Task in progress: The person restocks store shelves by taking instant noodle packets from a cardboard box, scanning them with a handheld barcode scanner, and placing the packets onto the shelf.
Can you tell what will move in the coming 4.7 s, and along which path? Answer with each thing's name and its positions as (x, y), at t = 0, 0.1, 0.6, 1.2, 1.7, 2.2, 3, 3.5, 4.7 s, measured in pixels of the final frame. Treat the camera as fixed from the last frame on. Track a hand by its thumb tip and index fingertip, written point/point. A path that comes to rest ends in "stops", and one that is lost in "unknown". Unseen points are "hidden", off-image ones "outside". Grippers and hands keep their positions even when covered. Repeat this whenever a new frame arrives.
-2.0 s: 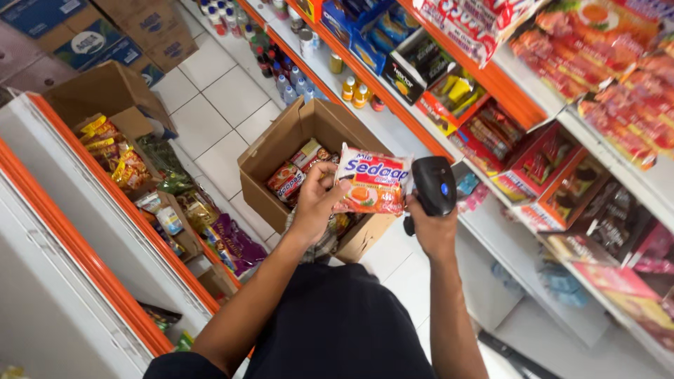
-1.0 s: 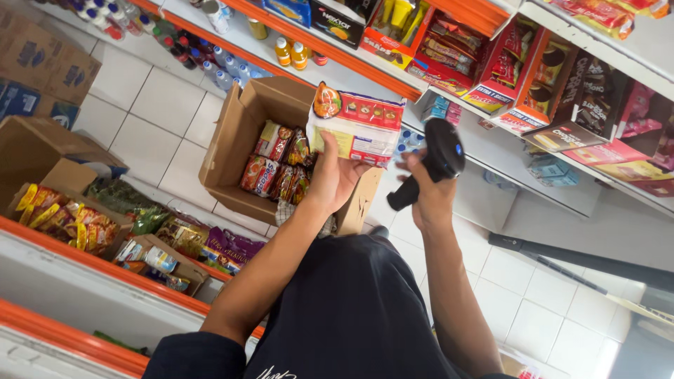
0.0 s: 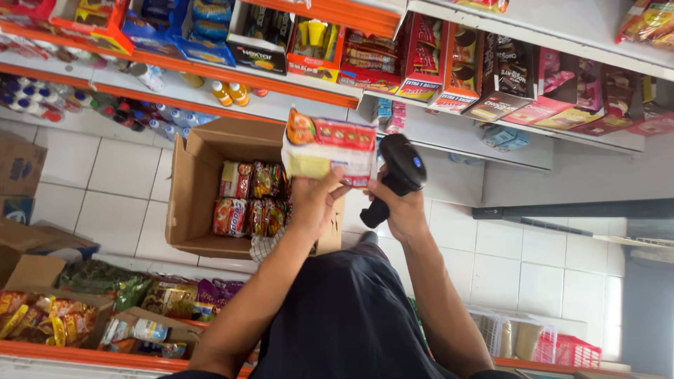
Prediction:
black handheld barcode scanner: (399, 171) (402, 167) (405, 164) (372, 203) (416, 167) (410, 162) (378, 201) (374, 203) (367, 155)
red and white Mie Sedaap noodle packet: (330, 148) (330, 147) (338, 149) (315, 129) (336, 141) (345, 151) (326, 129) (323, 127) (347, 204)
left hand: (338, 170)/(333, 151) (335, 167)/(335, 151) (335, 163)/(343, 151) (323, 150)/(323, 135) (336, 162)/(341, 148) (341, 159)/(349, 149) (331, 147)/(334, 132) (328, 145)/(331, 133) (347, 185)/(340, 157)
right hand: (371, 184)/(380, 170) (375, 183)/(385, 167) (376, 182)/(386, 165) (353, 220)/(357, 227) (377, 182)/(391, 168) (377, 174)/(386, 158) (357, 214)/(355, 216) (355, 217)/(353, 220) (356, 188)/(363, 174)

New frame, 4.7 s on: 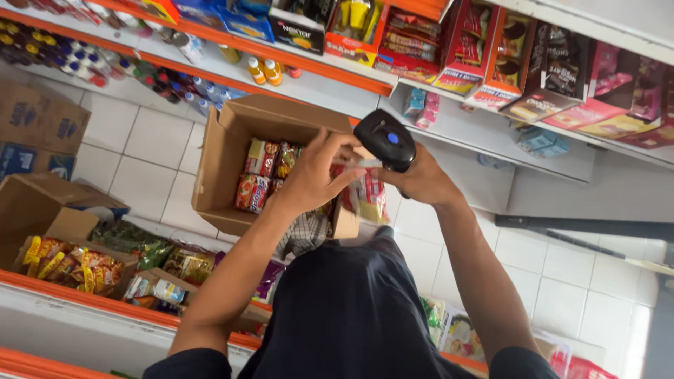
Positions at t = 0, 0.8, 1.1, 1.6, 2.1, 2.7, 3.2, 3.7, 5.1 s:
black handheld barcode scanner: (385, 141) (397, 171) (380, 176) (411, 143) (412, 132) outside outside outside outside
red and white Mie Sedaap noodle packet: (363, 189) (370, 148) (373, 136) (367, 150) (385, 138) outside outside outside outside
left hand: (364, 170)/(358, 141) (344, 139)/(344, 148) (342, 136)/(345, 144) (338, 137)/(337, 137) (370, 153)/(367, 154) outside outside outside outside
right hand: (373, 174)/(381, 161) (379, 186)/(375, 183) (362, 192)/(359, 192) (386, 153)/(393, 144) (421, 126)/(398, 120) outside outside outside outside

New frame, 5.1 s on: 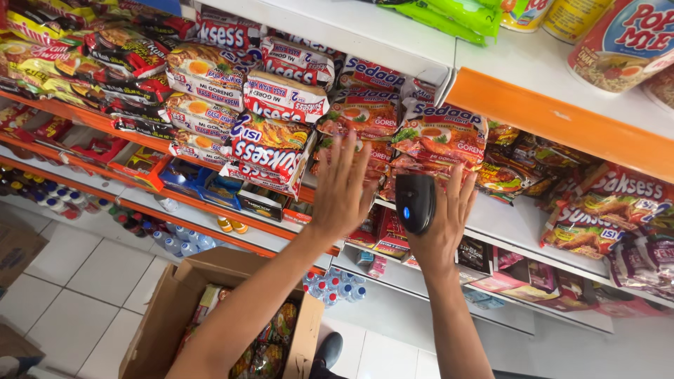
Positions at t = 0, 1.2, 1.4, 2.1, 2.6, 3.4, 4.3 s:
black handheld barcode scanner: (415, 202) (305, 305) (311, 306) (319, 302) (319, 299) (460, 285) (522, 311)
dark Indomie noodle packet with white back: hidden hidden hidden (305, 288) (260, 309) (387, 270) (462, 254)
left hand: (376, 181)/(363, 144) (260, 322)/(257, 318) (277, 306)/(271, 300) (307, 302)/(298, 300) (254, 323)/(257, 302) (366, 287)/(364, 257) (469, 285)/(451, 250)
right hand: (408, 204)/(435, 176) (299, 320)/(301, 317) (304, 314)/(306, 316) (313, 306)/(311, 308) (315, 301)/(309, 307) (426, 299)/(447, 275) (489, 319)/(489, 309)

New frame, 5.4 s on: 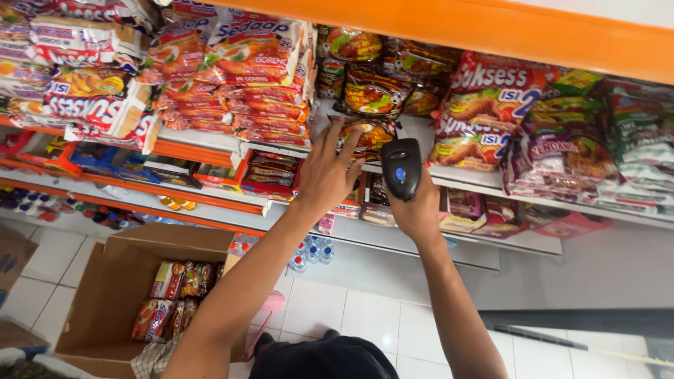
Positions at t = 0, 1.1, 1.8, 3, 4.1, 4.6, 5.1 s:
black handheld barcode scanner: (401, 168) (291, 199) (254, 259) (265, 237) (368, 177) (369, 192) (353, 220)
dark Indomie noodle packet with white back: (368, 137) (352, 93) stops
dark Indomie noodle packet with white back: hidden hidden (264, 245) (225, 237) (308, 188) (310, 163) (319, 172)
left hand: (360, 162)/(357, 127) (262, 226)/(257, 214) (263, 261)/(263, 262) (211, 245)/(221, 229) (292, 210)/(291, 185) (301, 182)/(291, 155) (311, 188)/(302, 164)
right hand: (388, 177)/(405, 162) (285, 211)/(292, 189) (250, 272)/(252, 262) (256, 241)/(259, 243) (340, 196)/(352, 177) (350, 206)/(354, 200) (337, 238)/(343, 232)

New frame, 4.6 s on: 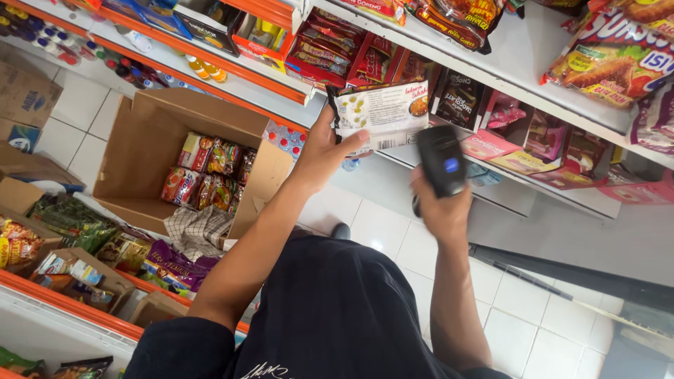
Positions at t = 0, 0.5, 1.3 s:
black handheld barcode scanner: (441, 163) (414, 191) (531, 194)
dark Indomie noodle packet with white back: (380, 116) (387, 128) (471, 184)
left hand: (366, 136)/(358, 102) (375, 146)/(368, 115) (450, 225)/(475, 184)
right hand: (415, 175)/(421, 168) (393, 207)/(399, 201) (503, 210)/(514, 181)

